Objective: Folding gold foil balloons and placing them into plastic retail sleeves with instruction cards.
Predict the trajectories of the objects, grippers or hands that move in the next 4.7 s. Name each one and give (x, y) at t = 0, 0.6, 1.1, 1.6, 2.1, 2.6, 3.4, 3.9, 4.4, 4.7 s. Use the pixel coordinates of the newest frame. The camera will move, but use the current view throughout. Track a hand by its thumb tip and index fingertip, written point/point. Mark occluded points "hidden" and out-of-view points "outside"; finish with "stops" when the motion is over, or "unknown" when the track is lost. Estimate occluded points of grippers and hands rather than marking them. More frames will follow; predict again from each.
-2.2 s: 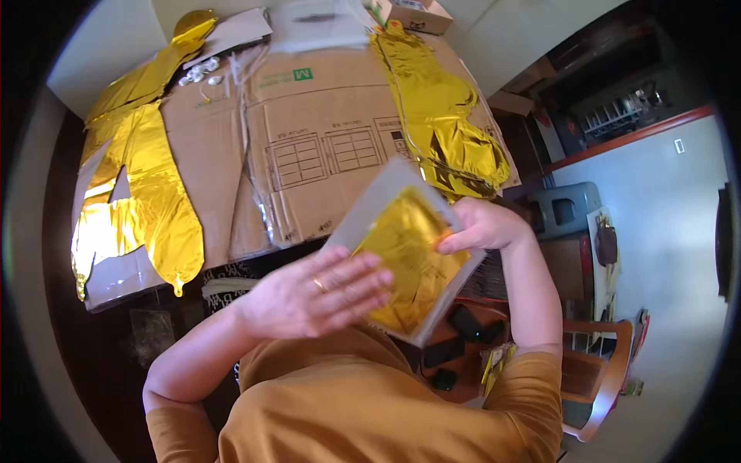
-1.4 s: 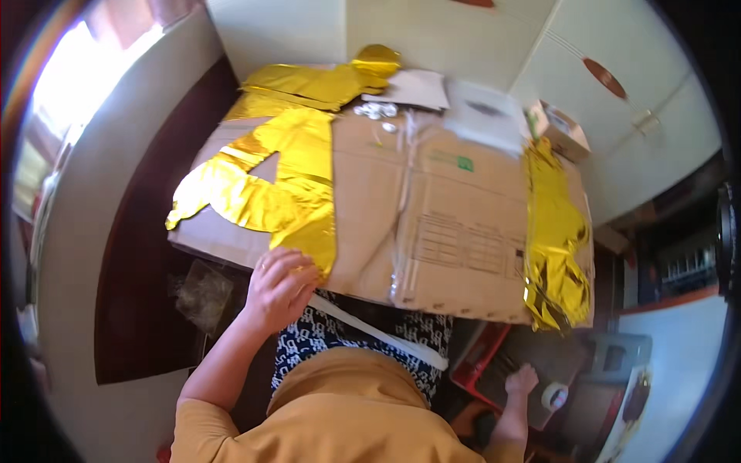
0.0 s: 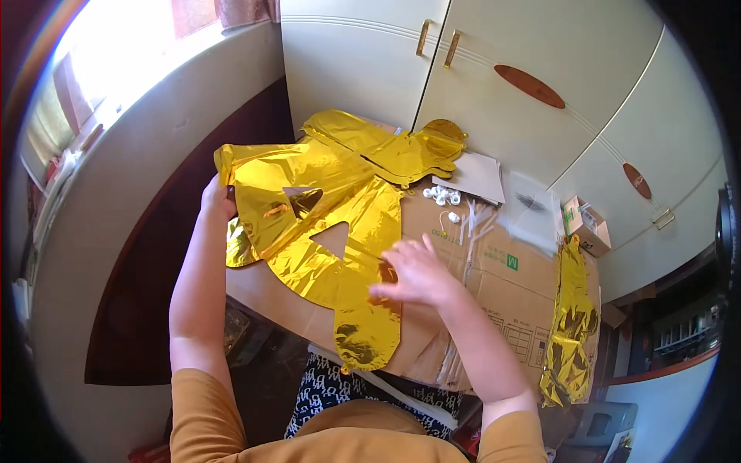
gold foil letter A balloon: (289, 194) (110, 195) (360, 273) (487, 315) (501, 319) (504, 316) (527, 315) stops
gold foil letter B balloon: (572, 324) (572, 324) (572, 324) (572, 324) (572, 324) (572, 324) (557, 324) (556, 331) (558, 324) (597, 340)
left hand: (229, 168)/(237, 167) (58, 221)/(62, 210) (411, 316)/(410, 317) (446, 340)/(457, 303) (438, 315)/(421, 299) (487, 313)/(499, 288) (543, 295)/(546, 284) (558, 278)/(548, 272) (567, 317)/(574, 294) (561, 326)/(569, 294)
right hand: (373, 293)/(383, 247) (347, 262)/(361, 215) (484, 277)/(449, 282) (516, 350)/(519, 328) (531, 355)/(529, 340) (518, 351)/(526, 339) (562, 281)/(564, 285) (570, 282)/(570, 284) (589, 288)/(586, 287) (631, 339)/(629, 334)

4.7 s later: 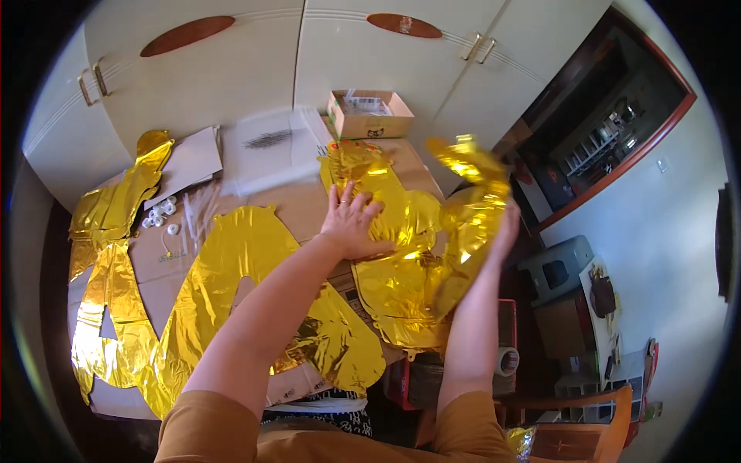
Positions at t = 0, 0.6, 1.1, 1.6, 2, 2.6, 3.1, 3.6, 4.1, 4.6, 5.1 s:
gold foil letter A balloon: (257, 289) (257, 289) (222, 321) (221, 321) (218, 314) (214, 324) stops
gold foil letter B balloon: (469, 226) (615, 334) (282, 278) (289, 283) (284, 281) (289, 288) stops
gold foil letter balloon: (118, 199) (118, 199) (118, 199) (118, 199) (118, 199) (121, 196) (118, 197) (119, 196) (121, 194) (119, 195) (120, 166)
left hand: (393, 246)/(382, 203) (396, 232)/(384, 196) (223, 303)/(216, 274) (237, 338)/(228, 302) (228, 331)/(221, 300) (166, 188)/(163, 187) (164, 188)/(162, 185) (150, 176)/(151, 172) (164, 188)/(166, 184) (154, 174)/(153, 174) (98, 153)/(96, 150)
right hand: (512, 206)/(506, 199) (633, 290)/(631, 276) (260, 208)/(267, 210) (258, 259)/(263, 232) (253, 263)/(259, 235) (230, 235)/(235, 214) (179, 200)/(184, 191) (177, 176)/(177, 171) (181, 164)/(175, 161) (169, 167)/(167, 157) (166, 187)/(172, 178)

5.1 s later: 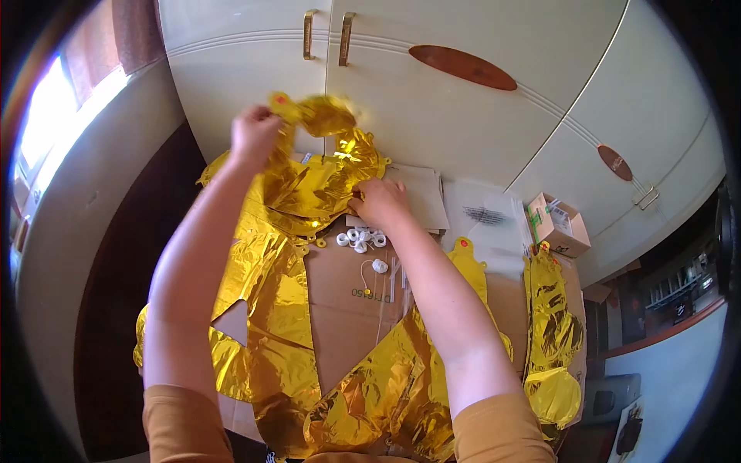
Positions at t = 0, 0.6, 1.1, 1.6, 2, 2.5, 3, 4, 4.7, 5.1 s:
gold foil letter A balloon: (376, 382) (376, 382) (376, 382) (373, 371) (371, 386) (371, 386) (376, 385) (375, 422) (369, 391) (375, 386)
gold foil letter balloon: (295, 145) (150, 105) (568, 433) outside (475, 413) (474, 402) (478, 402) (468, 425) (461, 430) (470, 435)
left hand: (280, 116)/(275, 111) (185, 65)/(182, 3) (438, 395)/(480, 383) (405, 426)/(414, 398) (404, 341)/(412, 332) (408, 274)/(412, 265) (420, 337)/(427, 305) (423, 386)/(433, 360) (412, 431)/(428, 410) (406, 432)/(428, 409)
right hand: (354, 203)/(361, 196) (367, 182)/(388, 148) (578, 301)/(574, 283) (560, 409)/(561, 407) (471, 443)/(468, 439) (472, 442)/(466, 437) (475, 445)/(474, 438) (468, 449)/(465, 440) (460, 462)/(458, 453) outside

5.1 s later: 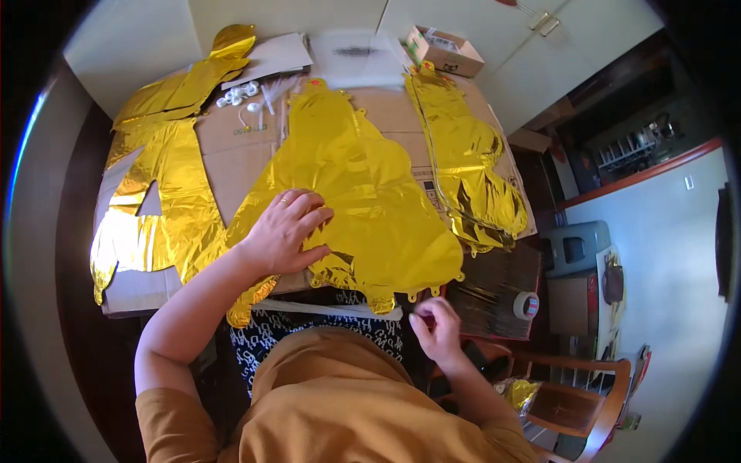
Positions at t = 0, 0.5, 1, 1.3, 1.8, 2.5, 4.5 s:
left hand: (323, 250)/(330, 211) (326, 248)/(331, 210) (335, 246)/(343, 214) (335, 245)/(345, 212) (339, 248)/(344, 213) (354, 247)/(365, 220) (364, 245)/(380, 227)
right hand: (410, 315)/(416, 303) (415, 271)/(407, 268) (410, 277)/(409, 273) (402, 271)/(410, 267) (416, 275)/(419, 265) (399, 279)/(404, 267) (398, 272)/(389, 254)

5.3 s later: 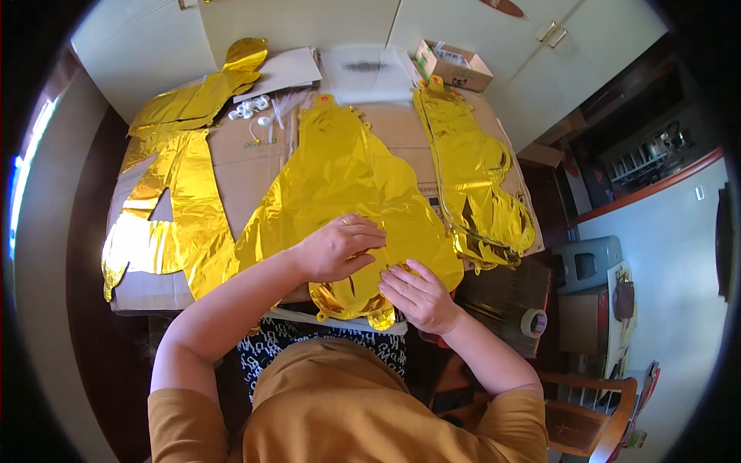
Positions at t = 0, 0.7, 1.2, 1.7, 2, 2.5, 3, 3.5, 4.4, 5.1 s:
gold foil letter A balloon: (278, 214) (289, 235) (289, 231) (286, 233) (287, 241) (287, 244) (290, 240) (290, 240) (274, 246) (281, 250)
gold foil letter balloon: (365, 208) (355, 197) (355, 197) (355, 197) (348, 198) (348, 198) (350, 198) (345, 201) (329, 213) (327, 213)
left hand: (367, 258)/(381, 241) (343, 212)/(348, 191) (343, 213)/(348, 190) (343, 213)/(349, 189) (341, 214)/(347, 191) (343, 212)/(346, 192) (337, 178)/(338, 168) (351, 174)/(368, 151) (273, 236)/(275, 207) (303, 233)/(294, 196)
right hand: (396, 297)/(384, 285) (412, 226)/(408, 203) (394, 176)/(405, 165) (398, 167)/(409, 164) (363, 174)/(364, 168) (378, 194)/(370, 168) (378, 197)/(369, 170) (375, 201)/(366, 169) (369, 198)/(361, 171) (363, 198)/(355, 169)

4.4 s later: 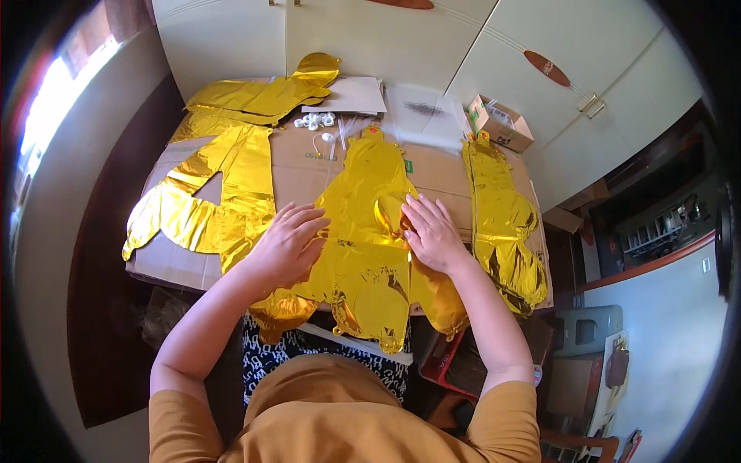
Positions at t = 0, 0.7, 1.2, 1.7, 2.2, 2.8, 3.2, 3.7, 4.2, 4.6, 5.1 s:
gold foil letter A balloon: (318, 255) (322, 260) (327, 265) (326, 259) (339, 230) (378, 244) (371, 245) (353, 241) (364, 247) (364, 251) (359, 255)
gold foil letter balloon: (373, 237) (370, 237) (375, 240) (374, 235) (378, 235) (379, 229) (375, 217) (370, 204) (374, 204) (375, 209) (376, 214)
left hand: (318, 245)/(326, 220) (345, 250)/(345, 214) (349, 254)/(352, 213) (350, 245)/(351, 203) (388, 277)/(396, 226) (388, 278)/(394, 225) unknown
right hand: (410, 232)/(407, 206) (404, 231)/(403, 203) (407, 234)/(405, 205) (407, 231)/(405, 202) (410, 230)/(412, 200) (461, 310)/(458, 314) (464, 321)/(463, 315) (380, 311)/(383, 308) (388, 248)/(403, 216) (387, 253)/(404, 219) (384, 259)/(403, 221)

